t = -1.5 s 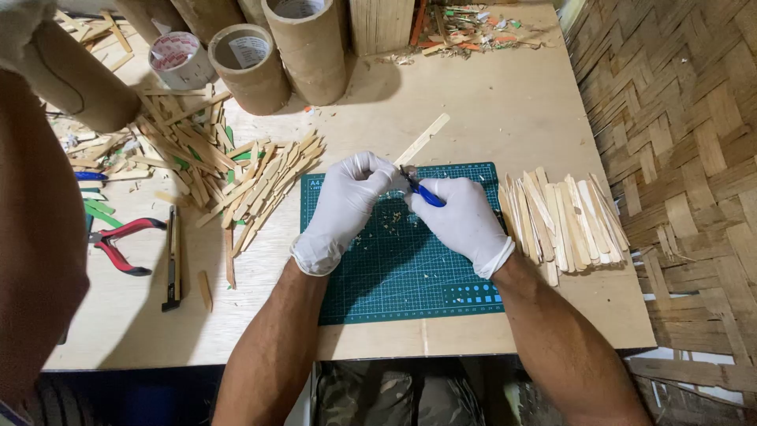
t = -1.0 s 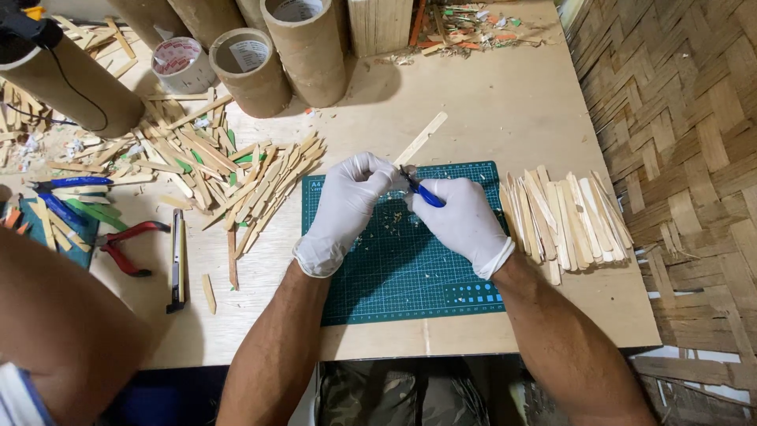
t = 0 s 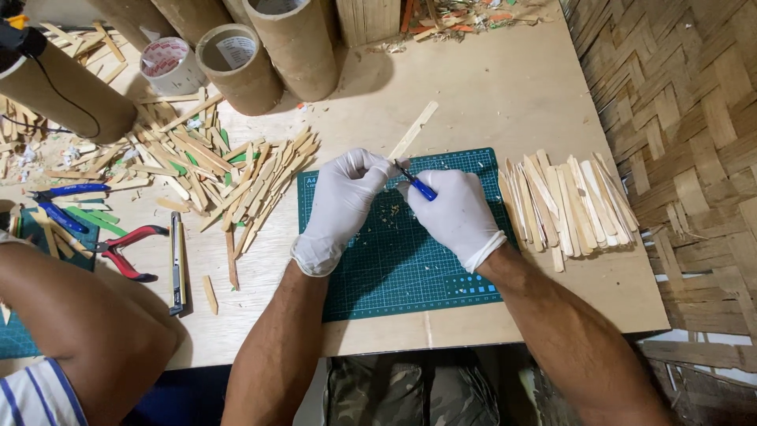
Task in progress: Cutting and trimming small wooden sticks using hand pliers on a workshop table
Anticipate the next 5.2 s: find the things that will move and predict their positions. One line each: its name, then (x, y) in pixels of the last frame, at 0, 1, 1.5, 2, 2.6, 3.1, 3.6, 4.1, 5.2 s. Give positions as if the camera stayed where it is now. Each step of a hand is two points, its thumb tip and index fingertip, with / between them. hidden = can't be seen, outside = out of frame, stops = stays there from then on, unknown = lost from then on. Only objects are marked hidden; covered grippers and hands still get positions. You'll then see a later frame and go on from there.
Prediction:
blue-handled cutting pliers: (418, 186) (431, 192) (430, 198) (430, 201) (430, 202) (429, 201) (429, 204) (430, 199) (474, 139)
pointed notched wooden stick: (408, 138) (405, 158) (412, 169) (411, 178) (412, 182) (413, 182) (412, 186) (413, 178) (420, 166)
left hand: (400, 167)/(403, 170) (389, 183)/(398, 184) (388, 193)/(396, 192) (387, 198)/(394, 197) (396, 200)/(396, 199) (401, 202)/(397, 202) (404, 205)/(396, 204) (388, 196)/(400, 197) (409, 181)/(403, 156)
right hand: (413, 186)/(417, 207) (418, 202)/(415, 179) (418, 209)/(416, 188) (417, 211)/(414, 195) (418, 211)/(416, 199) (419, 208)/(422, 202) (419, 208)/(434, 221) (415, 210)/(428, 210) (448, 151)/(452, 153)

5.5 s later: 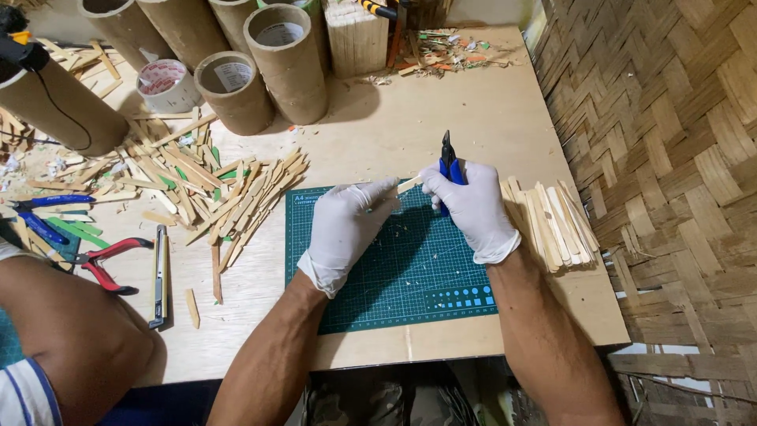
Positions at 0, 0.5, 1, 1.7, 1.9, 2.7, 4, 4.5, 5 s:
blue-handled cutting pliers: (450, 166) (443, 170) (440, 170) (407, 198) stops
pointed notched wooden stick: (405, 186) (403, 192) (401, 188) (384, 169) stops
left hand: (391, 199)/(398, 181) (405, 200)/(399, 181) (396, 195)/(396, 200) (377, 178)/(382, 173) (378, 178)/(383, 172) (379, 179)/(379, 169) (380, 181)/(382, 171) stops
right hand: (423, 174)/(427, 178) (420, 181)/(421, 187) (411, 181)/(412, 184) (394, 201)/(394, 198) (396, 200)/(396, 193) (396, 201)/(396, 189) (395, 199)/(394, 211) (398, 200)/(403, 225) (397, 199)/(407, 227)

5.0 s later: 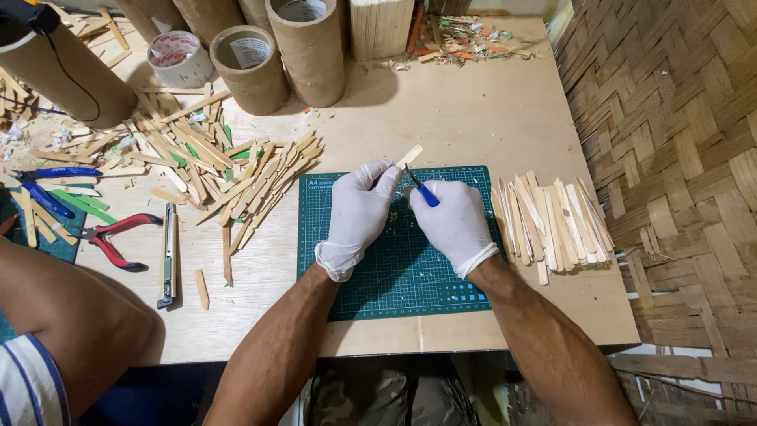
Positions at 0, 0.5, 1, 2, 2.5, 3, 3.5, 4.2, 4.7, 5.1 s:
blue-handled cutting pliers: (423, 192) (442, 196) (463, 201) (465, 206) (465, 210) (467, 212) (475, 174) (476, 163) (437, 176) (468, 162)
pointed notched wooden stick: (405, 161) (406, 163) (425, 183) (426, 194) (431, 197) (432, 197) (431, 191) (416, 168) (393, 153) (431, 176)
left hand: (399, 170)/(401, 164) (399, 175)/(404, 166) (412, 190)/(424, 182) (412, 200)/(425, 194) (417, 202)/(428, 195) (417, 203)/(428, 196) (418, 198)/(426, 195) (415, 178)/(376, 121) (425, 162)/(427, 179) (422, 189)/(429, 201)
right hand: (417, 189)/(426, 218) (427, 206)/(425, 186) (449, 215)/(443, 190) (455, 216)/(449, 194) (448, 221)/(451, 214) (450, 220)/(455, 215) (448, 173)/(449, 196) (448, 170)/(450, 170) (406, 178)/(412, 190) (425, 166)/(431, 175)

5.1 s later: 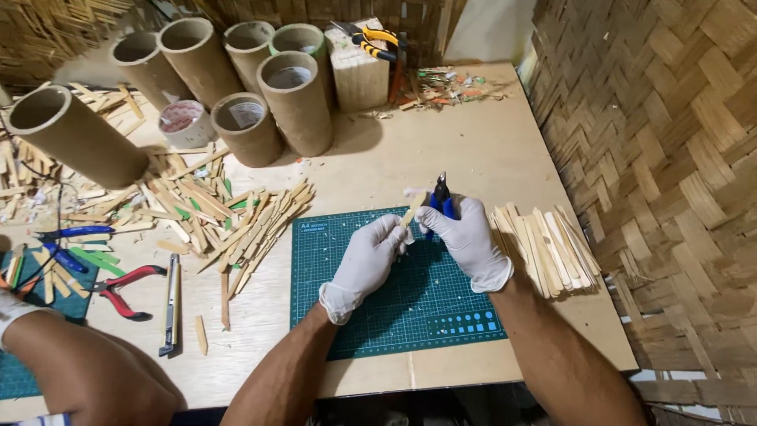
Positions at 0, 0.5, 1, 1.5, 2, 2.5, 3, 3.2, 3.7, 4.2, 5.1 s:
blue-handled cutting pliers: (441, 199) (448, 197) (452, 196) (443, 196) (415, 233) (412, 235) (411, 237) (410, 237) (406, 236) (406, 235) (431, 247)
pointed notched wooden stick: (410, 213) (413, 213) (418, 217) (400, 197) (393, 193) (394, 193) (395, 197) (396, 197) (393, 198) (395, 197) (405, 228)
left hand: (406, 226)/(413, 236) (401, 228)/(402, 227) (401, 227)/(406, 234) (384, 211)/(388, 227) (384, 210)/(390, 220) (381, 213)/(387, 221) (384, 215)/(388, 226) (388, 217)/(392, 227) (384, 214)/(389, 225) (382, 216)/(385, 226) (394, 239)/(395, 245)
right hand: (402, 205)/(409, 213) (413, 205)/(418, 207) (418, 209)/(424, 201) (419, 200)/(413, 200) (406, 234)/(404, 219) (401, 237)/(400, 223) (403, 236)/(401, 232) (404, 232)/(402, 238) (402, 233)/(414, 256) (402, 232)/(409, 255) (419, 262)/(414, 242)

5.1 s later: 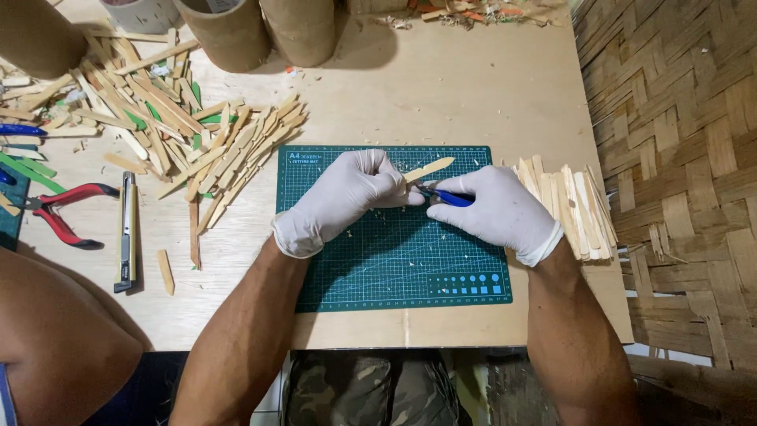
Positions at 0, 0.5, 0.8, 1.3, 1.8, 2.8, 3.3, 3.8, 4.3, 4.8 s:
blue-handled cutting pliers: (446, 196) (446, 202) (446, 203) (443, 201) (442, 197) (486, 142) (513, 132) (479, 151) (454, 159) (454, 157)
pointed notched wooden stick: (422, 172) (426, 185) (427, 187) (426, 185) (423, 183) (430, 157) (440, 143) (437, 158) (401, 151) (419, 160)
left hand: (407, 183)/(407, 190) (410, 194)/(410, 200) (411, 195)/(410, 203) (415, 196)/(412, 206) (413, 194)/(411, 203) (409, 171)/(407, 179) (411, 160)/(409, 134) (416, 176)/(430, 152) (417, 159)/(411, 157) (432, 188)/(418, 176)
right hand: (431, 213)/(426, 189) (435, 220)/(432, 200) (433, 220)/(432, 202) (430, 211)/(439, 202) (433, 208)/(436, 199) (451, 149)/(455, 152) (481, 131)/(481, 135) (460, 145)/(458, 159) (419, 163)/(426, 155) (421, 164)/(431, 150)

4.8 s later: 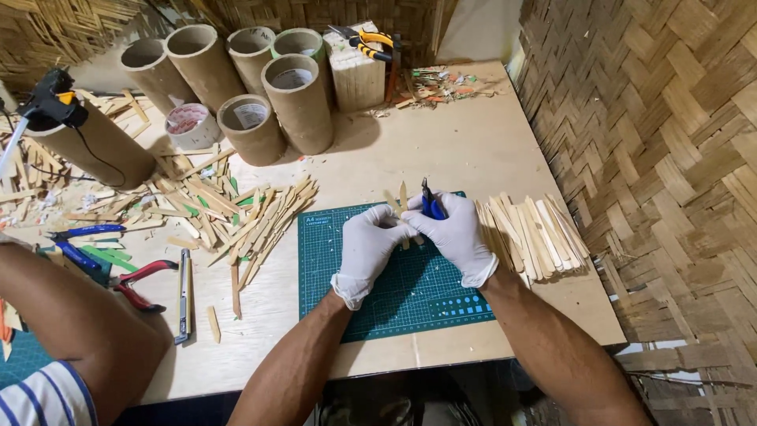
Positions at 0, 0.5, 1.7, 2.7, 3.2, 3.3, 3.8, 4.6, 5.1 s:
blue-handled cutting pliers: (431, 205) (451, 188) (453, 185) (555, 232) (540, 273) (539, 275) (559, 260) (505, 198) (413, 186)
pointed notched wooden stick: (405, 211) (432, 214) (428, 205) (370, 196) (376, 196) (378, 198) (384, 199) (396, 203) (385, 195)
plain wooden stick: hidden hidden hidden hidden hidden hidden hidden (479, 196) (391, 198)
left hand: (420, 231)/(407, 224) (410, 220)/(407, 210) (319, 184)/(315, 184) (381, 200)/(376, 206) (389, 205)/(386, 194) (391, 206)/(387, 195) (390, 207)/(394, 200) (404, 211)/(403, 202) (389, 205)/(387, 192)
right hand: (406, 214)/(412, 202) (422, 190)/(427, 180) (425, 188)/(433, 183) (535, 238)/(542, 226) (526, 280)/(542, 274) (526, 278)/(542, 271) (536, 261)/(556, 260) (490, 202)/(491, 205) (393, 191)/(395, 194)

